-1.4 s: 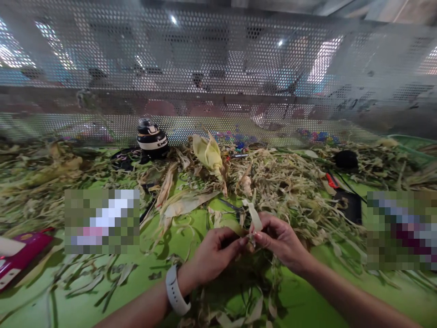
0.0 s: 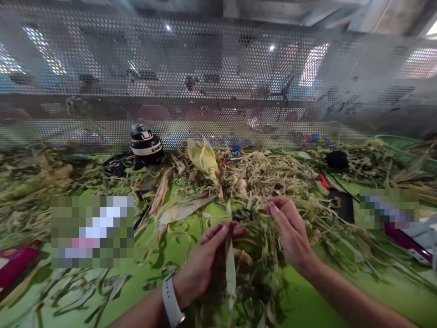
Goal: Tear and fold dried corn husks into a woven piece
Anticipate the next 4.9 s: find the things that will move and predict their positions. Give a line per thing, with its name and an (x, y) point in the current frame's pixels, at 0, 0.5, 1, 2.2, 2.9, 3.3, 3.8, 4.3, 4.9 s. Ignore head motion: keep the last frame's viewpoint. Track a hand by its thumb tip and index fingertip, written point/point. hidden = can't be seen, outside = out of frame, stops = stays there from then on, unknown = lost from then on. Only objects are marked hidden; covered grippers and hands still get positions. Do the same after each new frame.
woven corn husk piece: (231, 242) (234, 244) (233, 235) (237, 236) (234, 237) (235, 234) (242, 236) (248, 237) (236, 247)
left hand: (232, 229)/(236, 228) (234, 228)/(238, 228) (232, 226)/(234, 224) (236, 230)/(231, 221) (235, 231)/(234, 222) (236, 232)/(233, 221) (241, 238)/(243, 245) (248, 245)/(249, 256) (235, 232)/(242, 236)
right hand: (269, 210)/(265, 210) (233, 256)/(245, 265) (251, 236)/(251, 238) (241, 240)/(242, 246) (243, 240)/(240, 243) (241, 236)/(239, 243) (247, 225)/(248, 229) (249, 228)/(250, 236) (264, 206)/(263, 218)

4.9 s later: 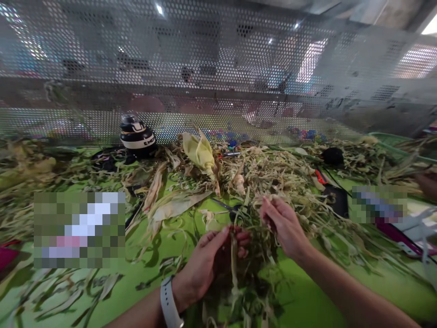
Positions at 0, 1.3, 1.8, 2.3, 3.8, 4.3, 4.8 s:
woven corn husk piece: (234, 244) (232, 240) (239, 236) (238, 233) (229, 237) (240, 232) (235, 232)
left hand: (233, 229)/(240, 232) (233, 227)/(237, 226) (245, 243)/(244, 256) (238, 232)/(244, 242) (220, 219)/(220, 219) (238, 231)/(238, 222) (240, 235)/(241, 237)
right hand: (263, 203)/(262, 214) (233, 260)/(250, 268) (238, 232)/(236, 232) (248, 220)/(246, 222) (254, 226)/(246, 225) (255, 232)/(250, 241) (244, 240)/(242, 245)

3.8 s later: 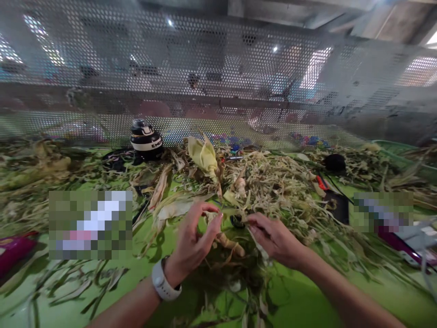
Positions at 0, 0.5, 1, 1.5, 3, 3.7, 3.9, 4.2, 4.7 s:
woven corn husk piece: (229, 237) (240, 233) (235, 232) (234, 234) (233, 234) (231, 230) (228, 229) (227, 229) (233, 229)
left hand: (221, 219)/(221, 219) (237, 232)/(238, 224) (239, 235)/(241, 238) (237, 237)/(237, 245) (236, 233)/(235, 252) (236, 232)/(233, 235) (236, 231)/(234, 237) (233, 227)/(226, 243) (233, 228)/(233, 238)
right hand: (253, 228)/(246, 227) (255, 234)/(249, 242) (243, 240)/(241, 246) (243, 234)/(245, 239) (245, 231)/(248, 232) (236, 250)/(240, 247) (235, 247)/(238, 255) (238, 249)/(243, 261) (244, 236)/(244, 243)

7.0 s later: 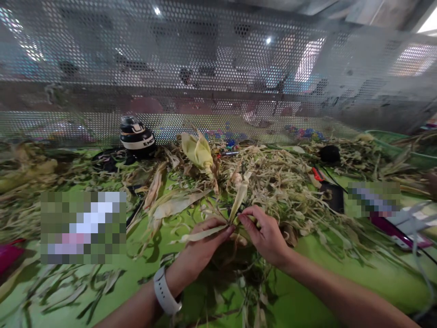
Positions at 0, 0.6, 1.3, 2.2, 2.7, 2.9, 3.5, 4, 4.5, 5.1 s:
woven corn husk piece: (231, 225) (230, 225) (225, 224) (232, 225) (220, 224) (221, 224) (228, 228) (226, 234) (227, 231) (227, 236)
left hand: (235, 229)/(236, 231) (234, 224)/(232, 228) (228, 219)/(227, 226) (232, 225)/(228, 224) (219, 209)/(215, 214) (221, 211)/(215, 217) (224, 224)/(226, 220) (230, 220)/(223, 220) (228, 219)/(220, 227) (232, 224)/(225, 232)
right hand: (242, 218)/(241, 221) (239, 221)/(240, 211) (243, 228)/(236, 227) (241, 217)/(240, 220) (237, 236)/(233, 222) (232, 249)/(223, 242) (239, 245)/(232, 236) (246, 295)/(229, 275) (238, 231)/(235, 232) (233, 244)/(224, 242)

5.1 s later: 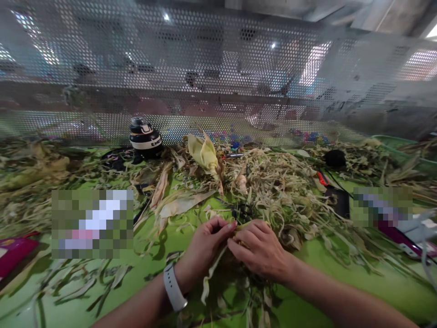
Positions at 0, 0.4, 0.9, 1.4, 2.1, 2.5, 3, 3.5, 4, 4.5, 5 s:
woven corn husk piece: (231, 237) (232, 237) (243, 226) (235, 225) (233, 223) (228, 221) (234, 234) (238, 233) (240, 233) (241, 232) (250, 244)
left hand: (238, 225)/(229, 233) (237, 226)/(229, 235) (240, 231)/(236, 232) (230, 218)/(227, 217) (228, 218)/(224, 217) (223, 212)/(217, 213) (236, 221)/(230, 225) (236, 224)/(234, 227) (239, 231)/(237, 231) (242, 237)/(245, 237) (246, 245)/(250, 249)
right hand: (238, 245)/(229, 243) (236, 250)/(229, 251) (246, 223)/(246, 229) (247, 224)/(249, 215) (238, 240)/(236, 242) (245, 214)/(242, 225) (246, 239)/(247, 236) (244, 229)/(248, 223) (246, 231)/(246, 227) (245, 226)/(246, 219) (244, 221)/(247, 226)

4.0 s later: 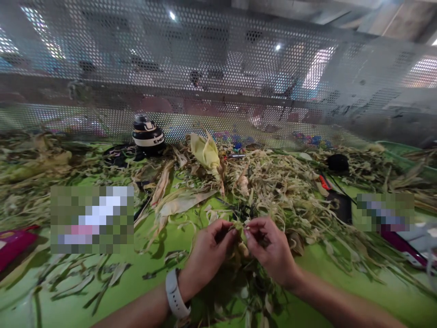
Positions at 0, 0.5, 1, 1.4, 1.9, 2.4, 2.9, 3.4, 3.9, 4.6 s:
woven corn husk piece: (240, 235) (242, 234) (251, 247) (257, 258) (236, 236) (238, 235) (234, 233) (231, 231) (228, 232) (232, 233)
left hand: (240, 232)/(238, 233) (243, 239)/(246, 239) (247, 247)/(250, 251) (259, 264)/(248, 293) (238, 227)/(237, 238) (240, 230)/(237, 234) (235, 226)/(232, 224) (233, 223)/(234, 219) (231, 217)/(232, 218) (236, 224)/(238, 225)
right hand: (247, 233)/(247, 229) (246, 228)/(247, 221) (246, 223)/(248, 228) (249, 212)/(251, 219) (249, 223)/(251, 231) (261, 216)/(261, 217) (240, 238)/(247, 247) (235, 244)/(240, 245) (233, 273)/(235, 282) (226, 265)/(238, 276)

